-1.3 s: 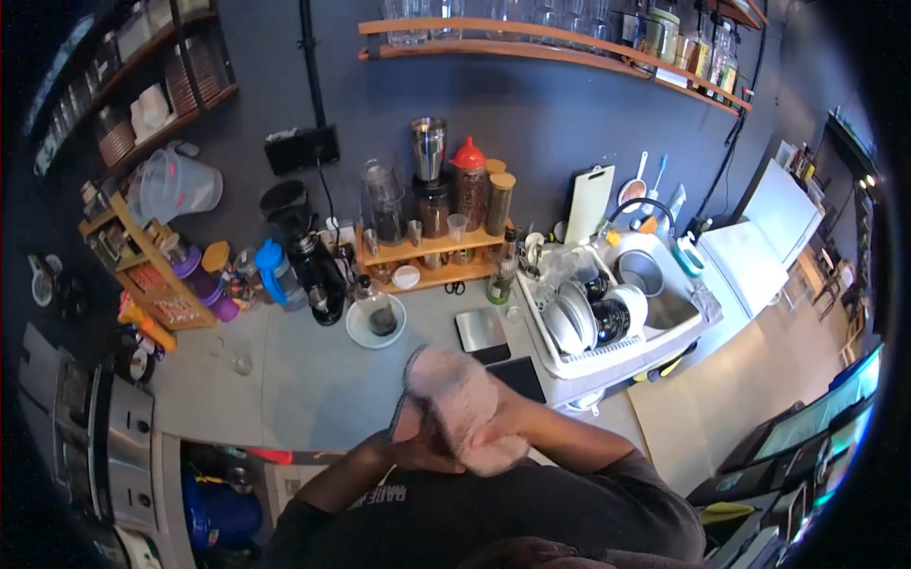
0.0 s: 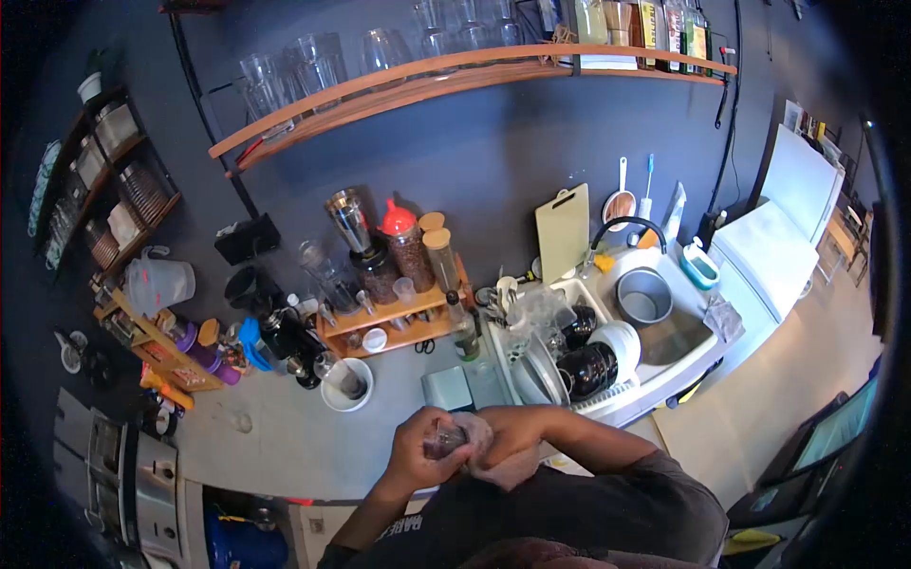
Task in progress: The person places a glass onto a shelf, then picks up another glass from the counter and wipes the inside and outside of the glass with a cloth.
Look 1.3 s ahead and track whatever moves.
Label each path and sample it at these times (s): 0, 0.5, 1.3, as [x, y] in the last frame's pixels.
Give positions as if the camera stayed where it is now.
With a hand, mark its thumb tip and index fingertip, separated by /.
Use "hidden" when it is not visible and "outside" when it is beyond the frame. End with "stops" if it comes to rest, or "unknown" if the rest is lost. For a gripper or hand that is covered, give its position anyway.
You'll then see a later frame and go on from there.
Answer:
clear drinking glass: [448, 438] [448, 427] [361, 446]
pinkish-gray cloth: [498, 452] [497, 431] [429, 454]
left hand: [470, 452]/[449, 423] [438, 424]/[423, 407] [360, 442]/[340, 429]
right hand: [481, 469]/[462, 456] [508, 447]/[477, 433] [432, 460]/[434, 442]

